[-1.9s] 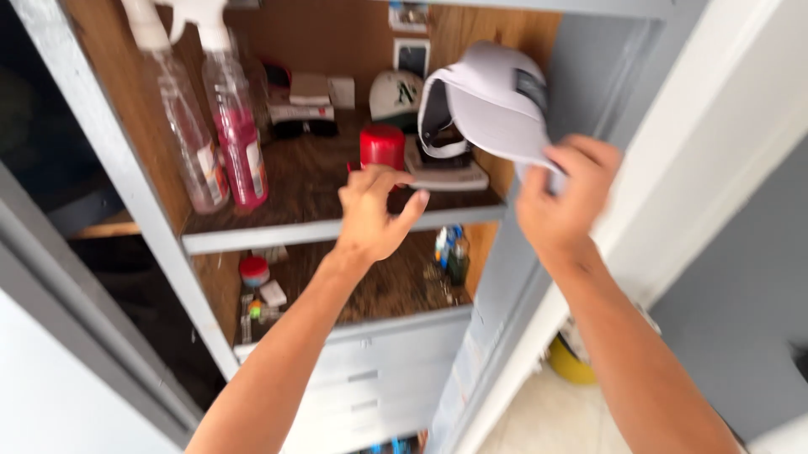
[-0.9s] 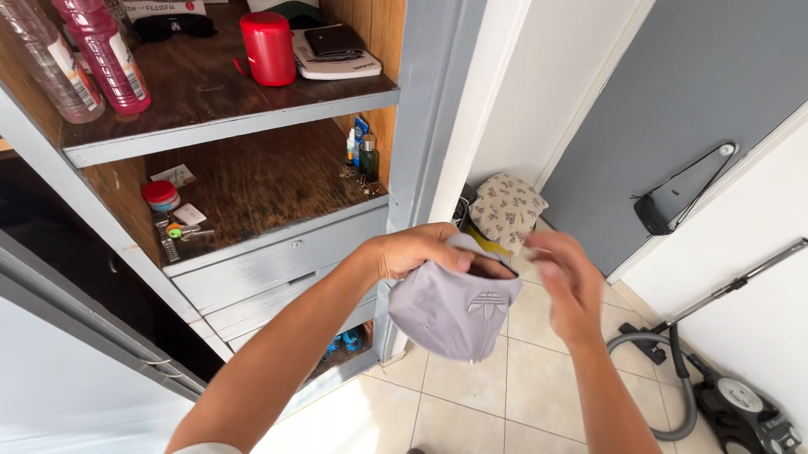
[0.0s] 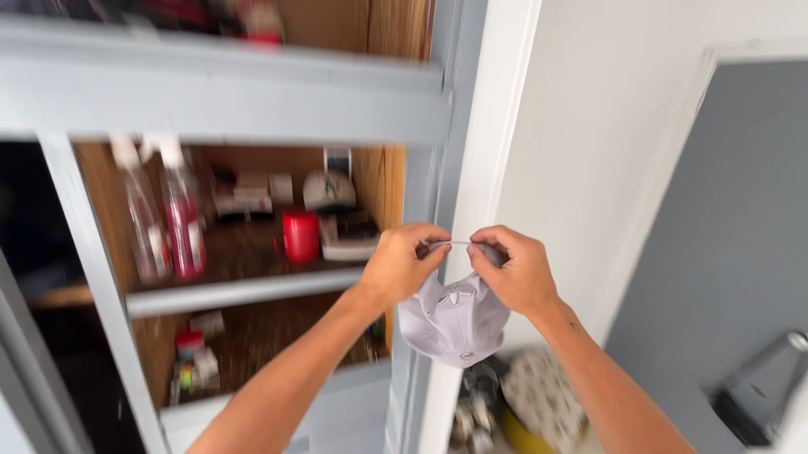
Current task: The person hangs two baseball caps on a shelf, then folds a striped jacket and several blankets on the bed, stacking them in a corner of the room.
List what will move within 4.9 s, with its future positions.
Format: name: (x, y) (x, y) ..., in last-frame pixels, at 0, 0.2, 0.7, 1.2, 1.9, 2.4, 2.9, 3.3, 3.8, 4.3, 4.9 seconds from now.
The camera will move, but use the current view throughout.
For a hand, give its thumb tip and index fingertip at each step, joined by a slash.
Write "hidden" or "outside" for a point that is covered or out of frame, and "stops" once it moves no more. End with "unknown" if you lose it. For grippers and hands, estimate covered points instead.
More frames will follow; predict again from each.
lavender baseball cap: (454, 315) (443, 263) (455, 227) (453, 230) (454, 235) (446, 235) (453, 240) (454, 222) (453, 226) (443, 230) (440, 213)
left hand: (448, 252)/(447, 241) (443, 186)/(445, 178) (451, 122)/(450, 118) (448, 119)/(447, 112) (446, 173)/(442, 165) (427, 148)/(429, 151) (426, 157)/(424, 152) (451, 143)/(426, 142) (442, 129)/(443, 122) (423, 169)/(421, 170) (414, 129)/(407, 126)
right hand: (472, 250)/(474, 240) (469, 187)/(470, 181) (472, 120)/(474, 116) (467, 122)/(467, 119) (488, 156)/(481, 163) (486, 153)/(480, 162) (488, 140)/(490, 163) (472, 119)/(472, 109) (466, 129)/(473, 131) (473, 154)/(461, 155) (464, 137)/(459, 136)

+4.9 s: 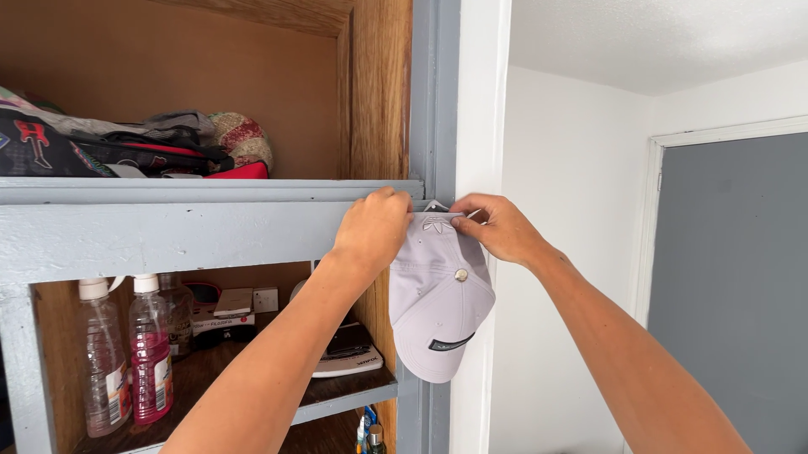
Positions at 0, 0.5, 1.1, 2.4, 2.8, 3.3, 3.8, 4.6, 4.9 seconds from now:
lavender baseball cap: (439, 294) (438, 290) (442, 292) (439, 262) stops
white and green baseball cap: (298, 290) (298, 290) (298, 290) (298, 290) (298, 290) (298, 290) (264, 284) (288, 279) (245, 265)
left hand: (409, 218)/(403, 216) (400, 223)/(408, 220) (403, 243)/(411, 214) (379, 296)/(369, 263) (304, 368)/(312, 345) (289, 359)/(270, 309) (294, 351)/(271, 296) (299, 361)/(280, 310) (306, 366)/(285, 315)
right hand: (454, 223)/(450, 222) (454, 214)/(455, 219) (461, 219)/(461, 219) (528, 250)/(523, 256) (448, 383)/(478, 412) (329, 320)/(327, 314) (315, 311)/(308, 307) (351, 269)/(346, 262) (337, 276)/(329, 268)

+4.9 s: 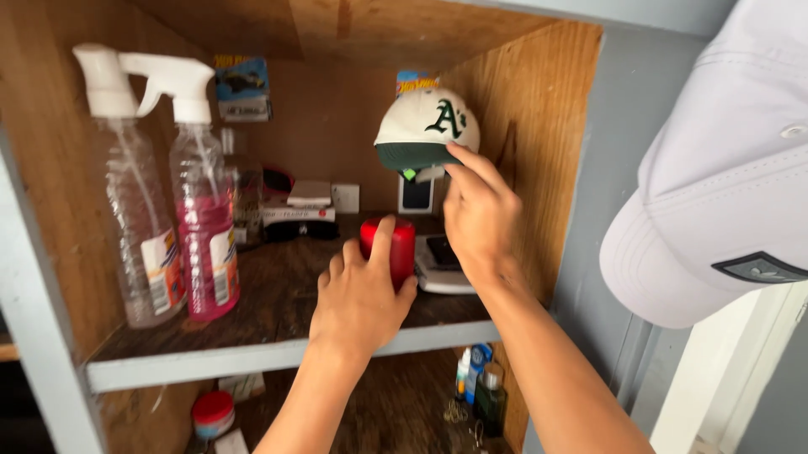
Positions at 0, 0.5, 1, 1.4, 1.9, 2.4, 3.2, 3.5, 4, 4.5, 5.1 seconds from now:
white and green baseball cap: (427, 132) (432, 310) outside outside outside hidden outside outside outside outside outside
left hand: (411, 285)/(384, 219) (378, 338)/(356, 283) outside outside outside outside outside outside outside outside outside
right hand: (458, 174)/(448, 161) (542, 374)/(530, 391) outside outside outside outside outside outside outside outside outside

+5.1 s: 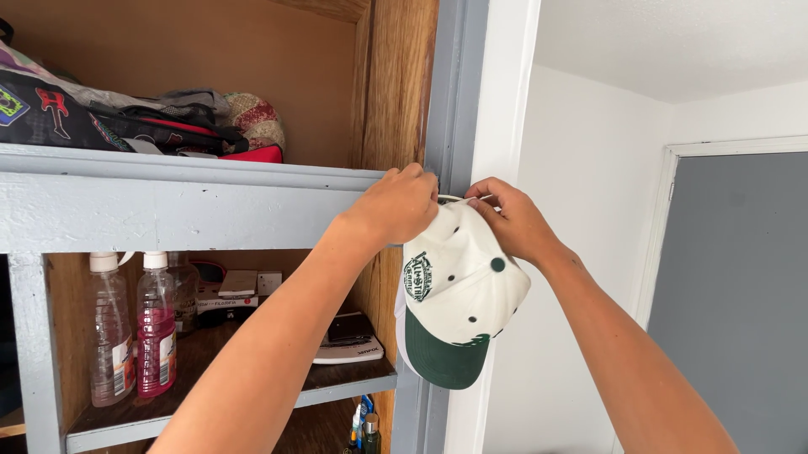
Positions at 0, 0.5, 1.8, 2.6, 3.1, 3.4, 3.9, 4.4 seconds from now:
white and green baseball cap: (462, 290) (472, 280) (492, 274) (531, 249) (601, 324) outside outside outside
left hand: (425, 206)/(425, 207) (422, 216)/(424, 199) (434, 246)/(430, 244) (442, 265)/(452, 267) (519, 369)/(504, 332) (587, 446)/(600, 447) outside outside
right hand: (471, 202)/(468, 203) (510, 197)/(501, 192) (501, 324)/(558, 266) (583, 327)/(565, 313) (640, 406)/(615, 389) outside outside outside

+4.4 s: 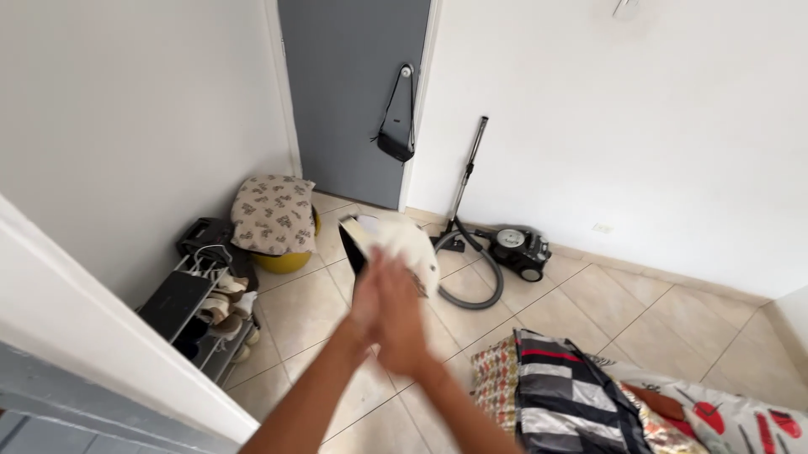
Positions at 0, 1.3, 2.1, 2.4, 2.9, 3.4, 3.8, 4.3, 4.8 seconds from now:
white and green baseball cap: (396, 250) (489, 239) (459, 232) (442, 255) (373, 296) (189, 366) outside outside outside
left hand: (379, 249)/(418, 244) (337, 237)/(368, 252) (407, 249)/(424, 247) (377, 233)/(402, 232) (350, 245)/(365, 254) (73, 345)/(112, 308) unknown
right hand: (358, 326)/(375, 273) (510, 246)/(516, 251) (531, 259)/(512, 254) (498, 276)/(485, 271) (382, 237)/(366, 221) (168, 269)/(147, 240) unknown

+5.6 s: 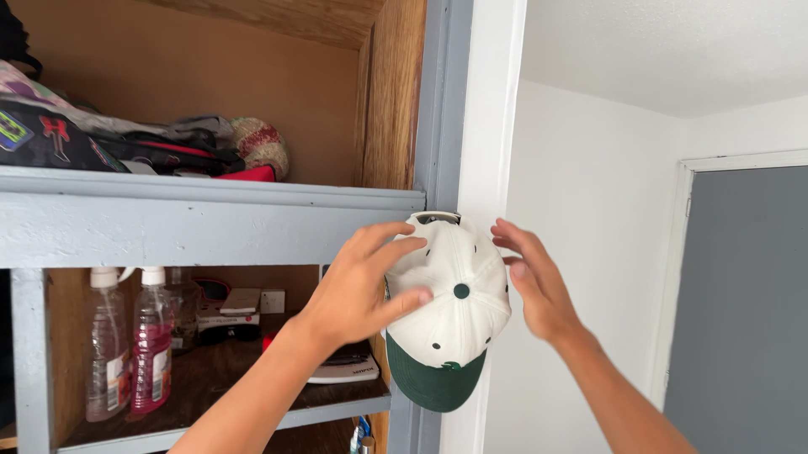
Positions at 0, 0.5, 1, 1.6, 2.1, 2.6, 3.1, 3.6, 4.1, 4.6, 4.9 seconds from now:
white and green baseball cap: (446, 309) (460, 312) (487, 329) (487, 329) (487, 329) (487, 329) (487, 329) hidden hidden hidden hidden
red cylindrical speaker: (301, 368) (301, 368) (301, 368) (301, 368) (301, 368) (301, 368) (318, 406) (272, 418) (248, 425) stops
spiral notebook with black wallet on top: (346, 366) (346, 366) (346, 366) (346, 366) (361, 372) (352, 361) (338, 385) stops
left hand: (424, 290)/(418, 245) (437, 327)/(422, 260) (378, 401)/(362, 345) (349, 411)/(322, 364) (350, 441)/(329, 377) (343, 445)/(328, 376) (343, 450)/(332, 387) outside outside stops
right hand: (516, 258)/(499, 221) (532, 309)/(515, 260) outside outside/(386, 421) (356, 417)/(366, 407) (352, 398)/(360, 387) (355, 445)/(342, 397) (267, 440)/(278, 421) outside/(250, 426) outside/(271, 432) outside/(291, 430)

